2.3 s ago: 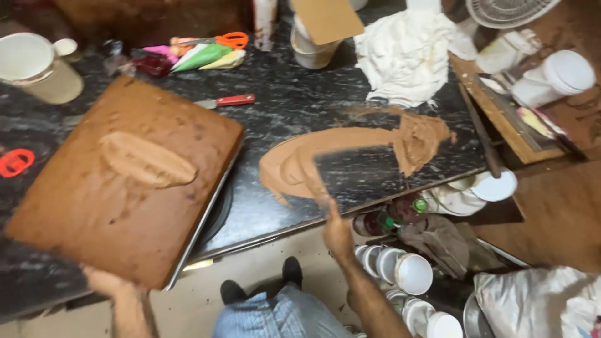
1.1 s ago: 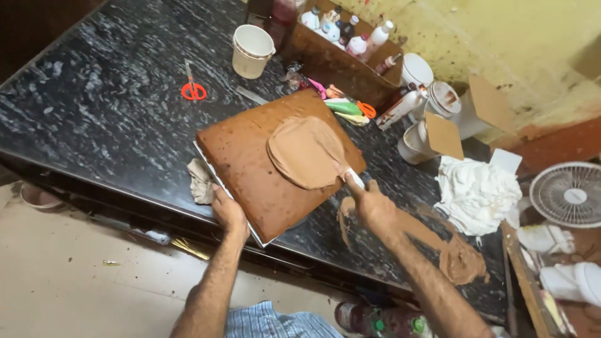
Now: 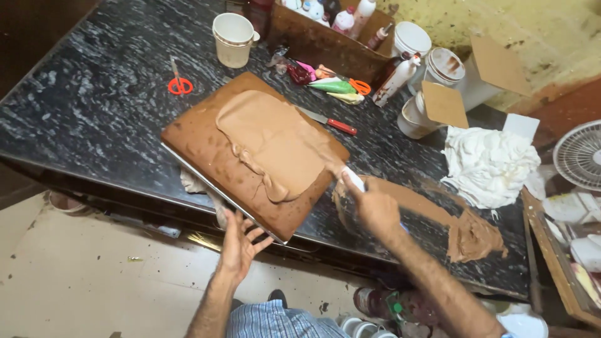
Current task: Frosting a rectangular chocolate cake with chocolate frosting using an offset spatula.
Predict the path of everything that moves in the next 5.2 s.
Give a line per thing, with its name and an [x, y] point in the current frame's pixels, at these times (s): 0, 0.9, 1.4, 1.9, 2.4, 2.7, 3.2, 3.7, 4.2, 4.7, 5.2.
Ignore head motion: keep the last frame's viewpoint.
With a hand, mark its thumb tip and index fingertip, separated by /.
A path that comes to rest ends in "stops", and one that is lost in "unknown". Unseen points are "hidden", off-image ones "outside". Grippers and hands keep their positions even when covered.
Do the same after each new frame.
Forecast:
rectangular chocolate cake on metal tray: [255, 155] [269, 161] [273, 156] [271, 149] [270, 143] [265, 138] [265, 149] [271, 140] [267, 135] [249, 146] [254, 141]
blue-handled frosting spatula: [346, 175] [303, 203] [310, 208] [341, 183] [332, 185] [374, 174] [308, 190] [310, 184] [362, 169] [340, 183] [326, 207]
left hand: [228, 212]/[248, 204] [206, 194]/[231, 185] [230, 216]/[242, 203] [229, 186]/[255, 177] [239, 191]/[256, 177] [241, 200]/[267, 194] [198, 173]/[222, 164] [212, 180]/[226, 174] [197, 204]/[235, 190] [210, 184]/[230, 175] [227, 193]/[247, 183]
right hand: [350, 210]/[338, 190] [329, 225]/[318, 206] [335, 231]/[327, 219] [357, 209]/[354, 197] [354, 214]/[350, 205] [378, 206]/[367, 187] [327, 210]/[319, 192] [332, 204]/[325, 189] [374, 195]/[372, 174] [348, 208]/[338, 190] [344, 229]/[328, 211]

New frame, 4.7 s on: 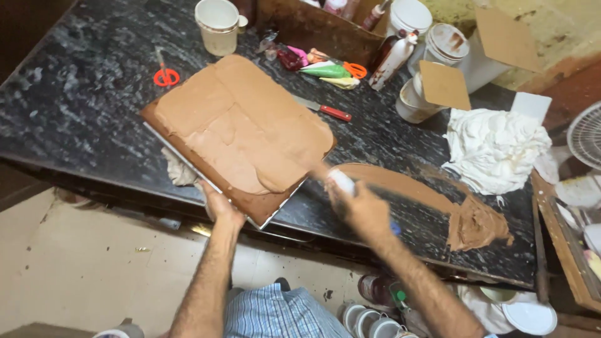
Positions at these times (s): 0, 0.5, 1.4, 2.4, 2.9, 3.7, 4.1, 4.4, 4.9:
rectangular chocolate cake on metal tray: [239, 139] [244, 134] [255, 141] [264, 125] [253, 122] [250, 114] [266, 127] [271, 125] [261, 126]
blue-handled frosting spatula: [331, 175] [317, 200] [329, 178] [424, 213] [395, 231] [387, 259] [361, 178] [332, 173] [355, 149]
left hand: [199, 181]/[221, 170] [218, 188]/[239, 177] [191, 179]/[212, 167] [200, 156]/[223, 148] [196, 157]/[209, 148] [192, 147]/[204, 141] [200, 147]/[220, 142] [200, 148]/[216, 142] [197, 152]/[217, 143]
right hand: [340, 201]/[329, 182] [337, 222]/[320, 204] [345, 210]/[333, 187] [396, 242]/[405, 224] [391, 251]/[387, 248] [388, 275]/[386, 263] [369, 201]/[370, 182] [347, 199]/[341, 180] [360, 176]/[360, 158]

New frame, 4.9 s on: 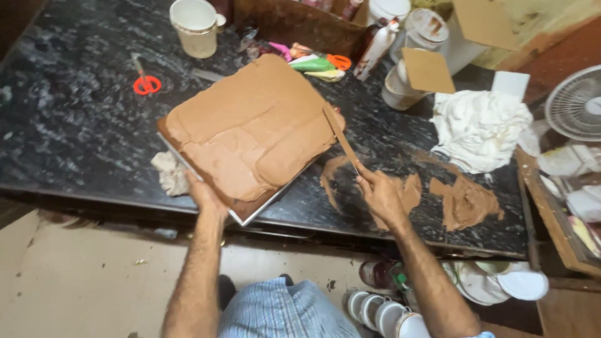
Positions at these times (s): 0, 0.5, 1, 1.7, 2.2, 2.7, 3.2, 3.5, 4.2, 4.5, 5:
rectangular chocolate cake on metal tray: [250, 136] [250, 128] [244, 135] [239, 128] [232, 131] [243, 149] [250, 138] [246, 137] [248, 150] [251, 152] [245, 151]
blue-handled frosting spatula: [350, 155] [303, 197] [349, 189] [312, 182] [353, 163] [335, 174] [304, 210] [313, 188] [349, 117] [308, 134] [338, 137]
left hand: [185, 171]/[205, 157] [195, 180]/[212, 163] [200, 184]/[224, 178] [209, 184]/[225, 176] [228, 203]/[255, 197] [141, 206]/[201, 193] [162, 196]/[209, 184] [166, 200]/[210, 184] [169, 210]/[197, 189] [174, 213]/[200, 192] [167, 214]/[201, 191]
right hand: [357, 182]/[356, 164] [317, 217]/[305, 199] [360, 218]/[358, 197] [329, 208]/[322, 186] [357, 192]/[353, 174] [347, 204]/[343, 184] [325, 229]/[306, 212] [327, 213]/[318, 192] [357, 143]/[354, 119] [318, 157]/[311, 148] [347, 161]/[339, 143]

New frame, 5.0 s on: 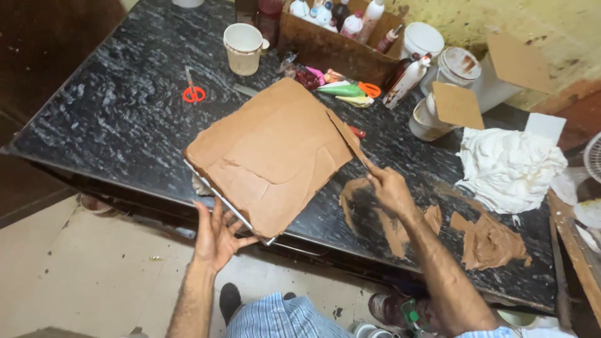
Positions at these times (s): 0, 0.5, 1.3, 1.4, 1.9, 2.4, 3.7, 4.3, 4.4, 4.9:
rectangular chocolate cake on metal tray: [270, 158] [281, 142] [278, 141] [275, 143] [275, 139] [275, 140] [278, 146] [271, 139] [275, 142] [251, 153]
blue-handled frosting spatula: [360, 155] [345, 192] [324, 221] [352, 204] [310, 223] [379, 184] [476, 268] [378, 237] [409, 226] [384, 243]
left hand: [194, 204]/[225, 190] [213, 230]/[247, 218] [225, 205]/[253, 197] [223, 207]/[251, 199] [237, 208]/[256, 201] [182, 214]/[223, 196] [245, 217]/[260, 218] [257, 218]/[249, 204] [259, 209]/[251, 199] [288, 193]/[279, 176]
right hand: [366, 179]/[360, 161] [360, 225]/[354, 203] [336, 245]/[323, 226] [357, 229]/[349, 211] [328, 254]/[319, 232] [383, 207]/[384, 187] [479, 292]/[481, 273] [389, 259]/[383, 245] [407, 259]/[405, 245] [397, 263]/[394, 246]

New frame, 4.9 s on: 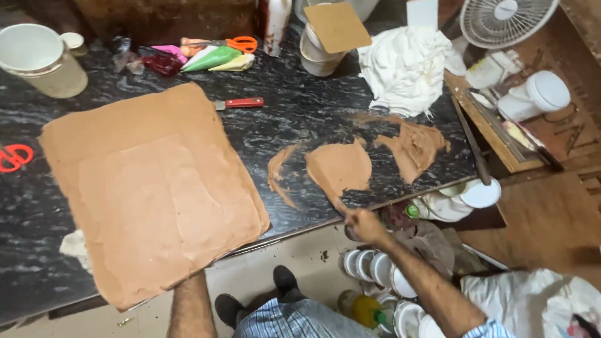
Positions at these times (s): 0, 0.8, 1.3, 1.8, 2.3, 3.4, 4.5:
rectangular chocolate cake on metal tray: [153, 192] [132, 183] [140, 184] [146, 182] [137, 182] [171, 155] [160, 128]
blue-handled frosting spatula: [338, 205] [289, 203] [342, 197] [318, 214] [391, 197] [87, 140] outside
left hand: [223, 209]/[202, 198] [173, 283]/[165, 274] [144, 302]/[167, 278] [145, 292]/[154, 272] [133, 299]/[142, 281] [183, 272]/[189, 265] [185, 253]/[192, 247]
right hand: [357, 218]/[348, 203] [301, 230]/[307, 210] [342, 227]/[345, 209] [324, 237]/[322, 235] [400, 216]/[393, 198] [127, 139]/[95, 122] outside

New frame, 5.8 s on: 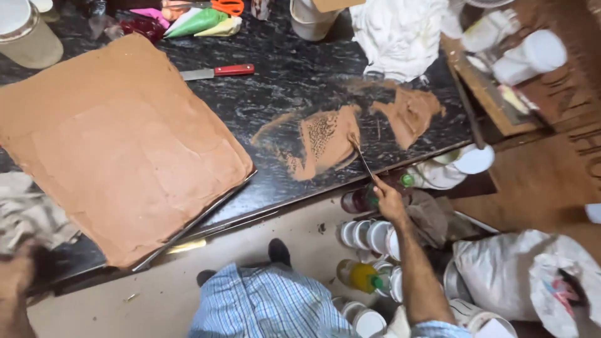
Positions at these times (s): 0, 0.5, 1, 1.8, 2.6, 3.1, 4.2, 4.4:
rectangular chocolate cake on metal tray: [120, 150] [103, 147] [100, 143] [176, 117] [176, 97] [167, 88] [160, 132] [153, 144]
blue-handled frosting spatula: [368, 169] [339, 212] [357, 186] [114, 219] [28, 226] [105, 282] [247, 242] [339, 186]
right hand: [375, 189]/[373, 177] [342, 212]/[335, 213] [366, 200]/[361, 187] [148, 207]/[105, 210] [36, 232]/[21, 221] [128, 294]/[88, 276] [275, 241]/[224, 254] [354, 191]/[317, 186]

